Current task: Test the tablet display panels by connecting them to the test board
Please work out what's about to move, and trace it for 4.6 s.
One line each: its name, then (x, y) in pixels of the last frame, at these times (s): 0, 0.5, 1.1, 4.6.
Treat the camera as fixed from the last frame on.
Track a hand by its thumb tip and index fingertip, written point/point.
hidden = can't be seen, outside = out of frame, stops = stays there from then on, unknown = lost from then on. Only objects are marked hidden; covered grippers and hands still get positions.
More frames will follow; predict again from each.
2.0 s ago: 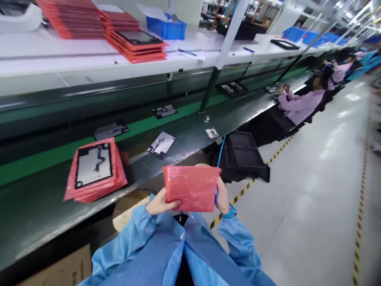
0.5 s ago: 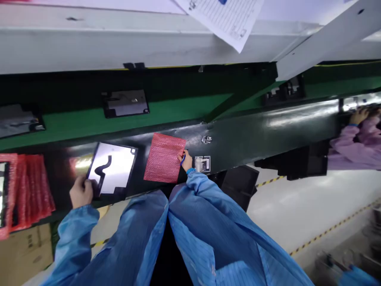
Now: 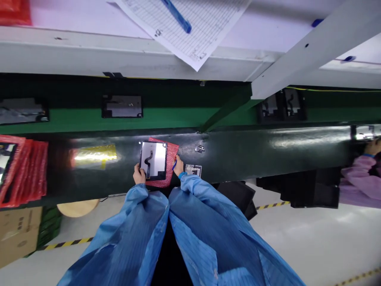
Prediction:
red bubble wrap sleeve: (169, 161) (160, 161) (163, 169) hidden
tablet display panel with flex cable: (153, 160) (159, 162) (161, 166) hidden
blue marker pen: (174, 164) (176, 162) (174, 166) (210, 179)
left hand: (145, 165)/(141, 162) (148, 163)/(146, 160) (150, 164)/(149, 164) unknown
right hand: (170, 159)/(173, 157) (172, 158)/(174, 155) (169, 157)/(171, 157) (211, 170)/(211, 169)

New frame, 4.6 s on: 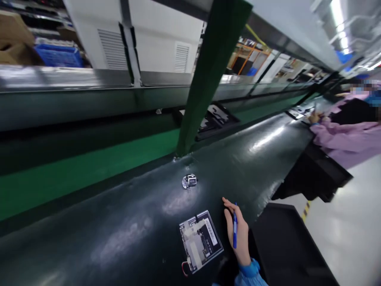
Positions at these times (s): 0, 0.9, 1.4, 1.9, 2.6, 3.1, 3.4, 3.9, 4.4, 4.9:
blue marker pen: (235, 227) (223, 139) (228, 125) (231, 184) (254, 232) (256, 230) outside (211, 248) outside outside
black two-compartment foam tray: (211, 118) (211, 118) (214, 117) (233, 155) (245, 181) (244, 183) (256, 189) (237, 180) stops
tablet display panel with flex cable: (204, 123) (204, 123) (205, 117) (228, 145) (245, 177) (251, 177) (239, 162) (149, 242) (160, 234) (159, 233)
tablet display panel with flex cable: (218, 114) (218, 114) (220, 114) (250, 162) (265, 192) (262, 192) (271, 195) (264, 192) stops
small test circuit board: (201, 241) (201, 241) (201, 241) (201, 241) (201, 241) (201, 241) (201, 241) (205, 236) stops
right hand: (226, 208)/(224, 206) (227, 140)/(226, 134) (225, 126)/(225, 122) (230, 177)/(232, 177) (249, 221)/(250, 221) (253, 219)/(250, 219) (324, 265)/(292, 243) (197, 255)/(196, 226) outside outside

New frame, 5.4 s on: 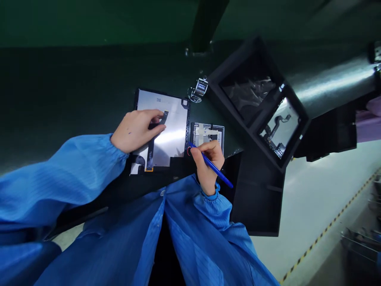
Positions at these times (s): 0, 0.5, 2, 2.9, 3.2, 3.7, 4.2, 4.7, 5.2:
blue marker pen: (213, 168) (213, 170) (214, 146) (211, 147) stops
tablet display panel with flex cable: (162, 130) (161, 129) (158, 125) stops
small test circuit board: (208, 138) (209, 141) (204, 142) (202, 145) stops
left hand: (163, 126)/(164, 121) (191, 162)/(197, 152) (188, 139)/(189, 138) (189, 143)/(190, 141) (189, 143)/(190, 143) (189, 144)/(190, 143) (189, 144)/(190, 144) (189, 146)/(187, 147) (190, 146)/(188, 148)
right hand: (192, 146)/(198, 152) (193, 158)/(203, 161) (204, 131)/(209, 136) (200, 138)/(201, 133) stops

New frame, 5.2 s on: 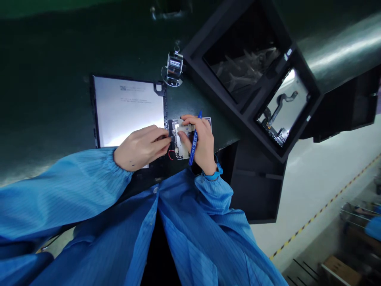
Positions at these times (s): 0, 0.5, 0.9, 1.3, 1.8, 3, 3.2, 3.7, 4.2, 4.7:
blue marker pen: (195, 140) (208, 138) (176, 152) (212, 171) (185, 158) (209, 143) (239, 142) (245, 131) (148, 190) (210, 112)
tablet display panel with flex cable: (130, 117) (132, 117) (131, 131) (143, 145) (120, 121) (120, 129) (120, 127) (129, 124) (132, 122) (135, 123)
small test circuit board: (190, 138) (191, 137) (196, 138) (196, 138) (196, 138) (187, 146) stops
clear protective film: hidden hidden hidden hidden (121, 124) (120, 127) (119, 125) (124, 122) (126, 120) (129, 121)
left hand: (169, 142)/(169, 143) (167, 138)/(171, 131) (54, 143)/(78, 135) (65, 247)/(116, 163) (68, 100)/(111, 108) (78, 119)/(66, 107) (66, 109)/(91, 113) (67, 109)/(110, 117) (65, 112)/(107, 123) (74, 114)/(102, 122)
right hand: (180, 131)/(181, 126) (190, 126)/(198, 114) (156, 177)/(153, 125) (183, 188)/(185, 96) (164, 134)/(176, 86) (202, 131)/(205, 124) (230, 131)/(240, 122) (240, 115)/(246, 102) (122, 184)/(110, 177) (190, 70)/(188, 55)

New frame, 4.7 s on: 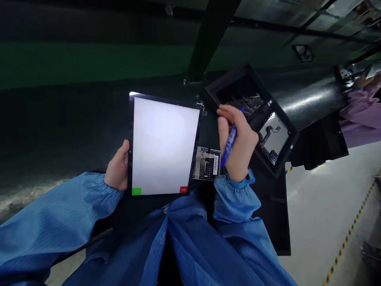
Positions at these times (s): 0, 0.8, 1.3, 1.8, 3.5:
blue marker pen: (230, 141) (234, 177) (212, 117) (219, 116) (235, 127)
tablet display panel with flex cable: (164, 146) (169, 149) (169, 162) (170, 164) (164, 147)
clear protective film: (164, 145) (168, 161) (144, 155) (150, 126) (164, 145)
left hand: (129, 138)/(146, 145) (134, 145)/(150, 147) (143, 148)/(157, 156) (139, 145)/(163, 151) (134, 138)/(155, 142)
right hand: (221, 120)/(216, 112) (214, 166)/(214, 169) (177, 106)/(178, 99) (212, 104)/(197, 83) (233, 100)/(222, 102)

